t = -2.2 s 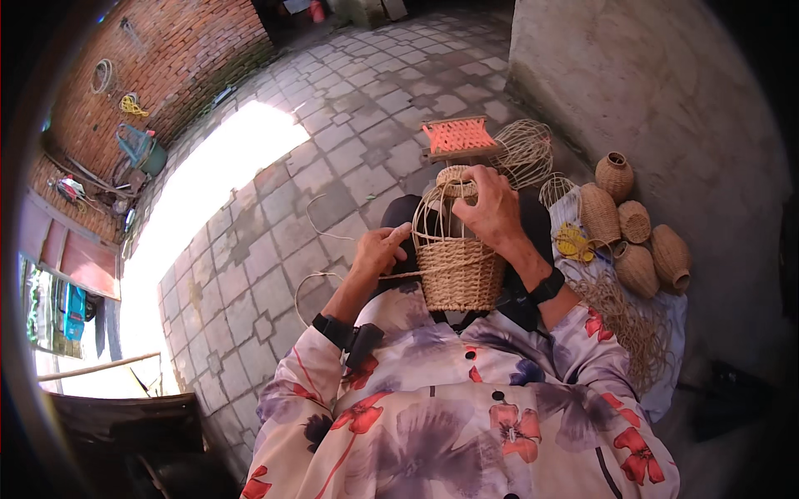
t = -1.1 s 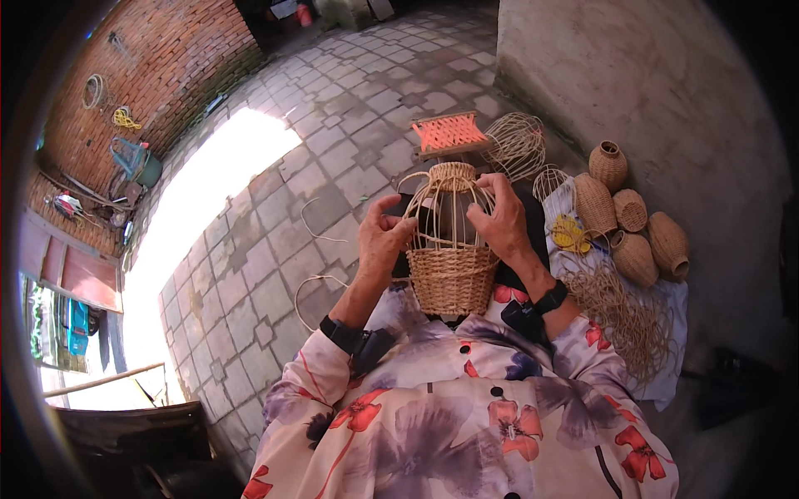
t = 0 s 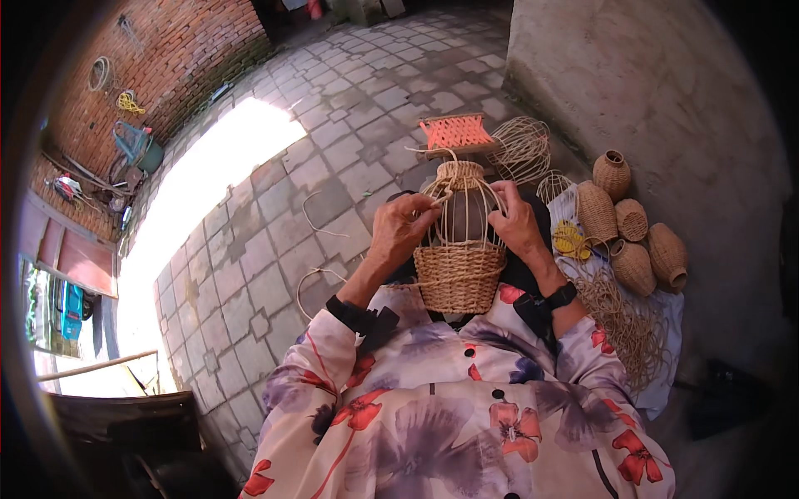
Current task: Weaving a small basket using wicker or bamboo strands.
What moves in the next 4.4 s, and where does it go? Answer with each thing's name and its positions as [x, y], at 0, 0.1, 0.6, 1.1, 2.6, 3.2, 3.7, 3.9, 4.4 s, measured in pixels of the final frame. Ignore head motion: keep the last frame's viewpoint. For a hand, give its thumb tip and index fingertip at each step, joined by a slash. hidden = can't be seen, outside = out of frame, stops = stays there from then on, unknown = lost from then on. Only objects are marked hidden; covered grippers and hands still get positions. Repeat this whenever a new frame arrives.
wicker weaving strand: [439, 187] [438, 188] [436, 202] [453, 197] [426, 224] [409, 216] [397, 215] [404, 208] [368, 218]
left hand: [433, 211]/[429, 205] [417, 208]/[413, 209] [423, 223]/[424, 220] [435, 224]/[439, 208] [395, 239]/[393, 226] [387, 223]/[384, 226] [378, 238]/[372, 232] [394, 228]/[391, 213] [372, 221]/[372, 227]
right hand: [493, 212]/[496, 190] [494, 211]/[497, 190] [494, 212]/[496, 191] [480, 210]/[492, 182] [493, 207]/[499, 184] [473, 215]/[489, 172] [492, 217]/[498, 178] stops

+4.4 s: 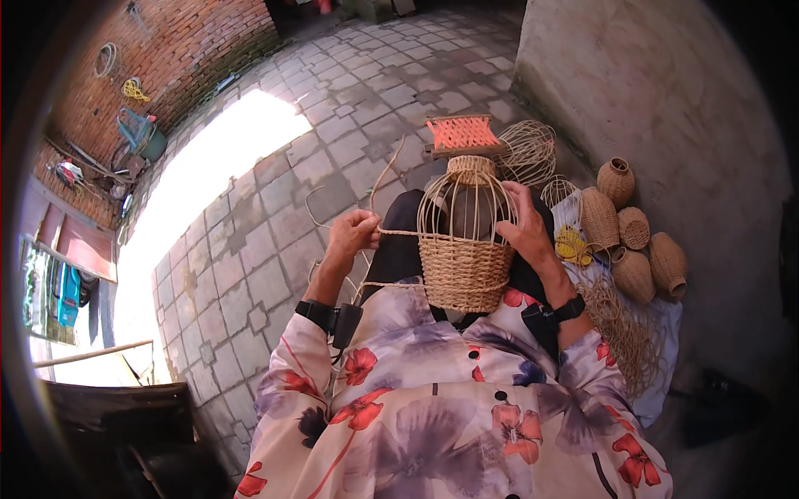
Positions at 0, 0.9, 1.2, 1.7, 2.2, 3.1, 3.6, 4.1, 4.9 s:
wicker weaving strand: [375, 215] [461, 199] [385, 213] [385, 233] [372, 231] [436, 207] [380, 239] [418, 184] [421, 215]
left hand: [378, 218]/[378, 224] [441, 223]/[448, 200] [384, 220]/[393, 200] [374, 220]/[384, 224] [371, 227]/[379, 229] [420, 212]/[423, 199] [386, 241]/[384, 249] [430, 201]/[428, 207] [420, 228]/[421, 214]
right hand: [502, 223]/[506, 185] [478, 204]/[497, 167] [473, 203]/[494, 169] [480, 226]/[501, 184] [487, 202]/[498, 170] [496, 206]/[501, 176] [508, 212]/[507, 181] [513, 214]/[510, 182] [485, 202]/[505, 167]

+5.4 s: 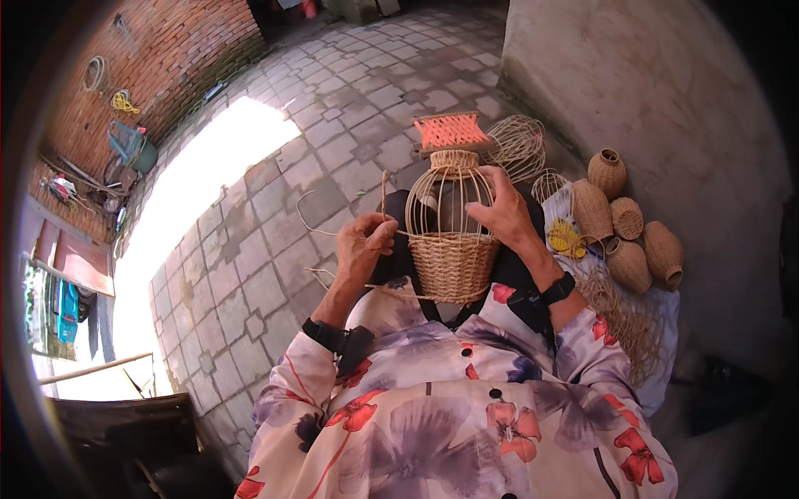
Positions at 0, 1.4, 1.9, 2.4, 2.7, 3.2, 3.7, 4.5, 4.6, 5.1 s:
partly woven wicker basket: [452, 231] [470, 192] [481, 201] [480, 216] [481, 217] [474, 221] [461, 233] [455, 234] stops
wicker weaving strand: [385, 218] hidden hidden [429, 225] [430, 213] [417, 168] [401, 215] [417, 185] [420, 187] [415, 182]
left hand: [393, 222]/[395, 226] [393, 252]/[389, 252] [411, 213]/[412, 240] [422, 209]/[426, 222] [431, 210]/[432, 212] [443, 213]/[440, 205] [385, 236]/[383, 239] [399, 219]/[409, 230] [395, 218]/[405, 229] [399, 206]/[402, 213]
right hand: [475, 205]/[483, 170] [523, 182]/[530, 168] [531, 196]/[543, 175] [524, 203]/[537, 174] [524, 203]/[537, 174] [512, 204]/[526, 174] [501, 198]/[504, 175] [484, 179]/[491, 175] [476, 183]/[484, 183] [476, 191]/[480, 187]

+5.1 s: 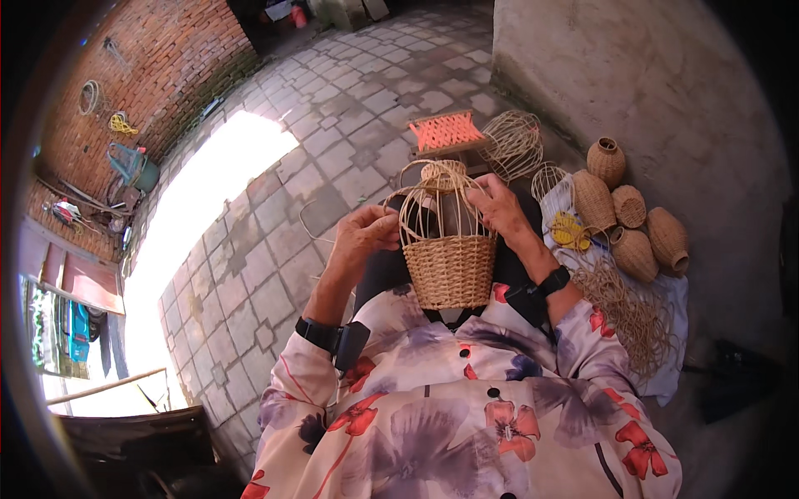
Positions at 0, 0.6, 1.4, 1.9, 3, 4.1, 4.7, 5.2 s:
wicker weaving strand: [406, 187] [414, 221] [411, 201] [388, 200] [388, 218] [414, 203] [366, 238] [444, 237]
left hand: [390, 212]/[394, 219] [391, 232]/[386, 212] [399, 214]/[397, 208] [400, 226]/[399, 226] [373, 228]/[375, 222] [409, 220]/[408, 203] [344, 258]/[342, 250] [396, 225]/[396, 210]
right hand: [467, 191]/[472, 186] [466, 193]/[473, 190] [471, 194]/[475, 197] [470, 194]/[475, 196] [466, 207]/[476, 190] [475, 205]/[485, 183] [475, 205]/[485, 185] [484, 182]/[475, 173]

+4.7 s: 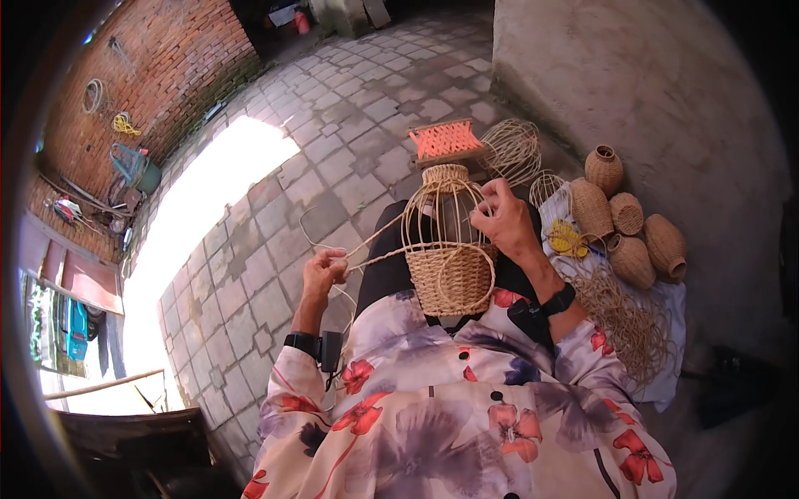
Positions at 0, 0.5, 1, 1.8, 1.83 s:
wicker weaving strand: [368, 243] [445, 243] [473, 211] [512, 209] [503, 210]
left hand: [346, 263]/[344, 255] [397, 231]/[398, 216] [405, 234]/[410, 225] stops
right hand: [476, 213]/[486, 193] [485, 190]/[476, 181] [488, 205]/[495, 203] [554, 192]/[563, 192] [526, 205]/[535, 204]

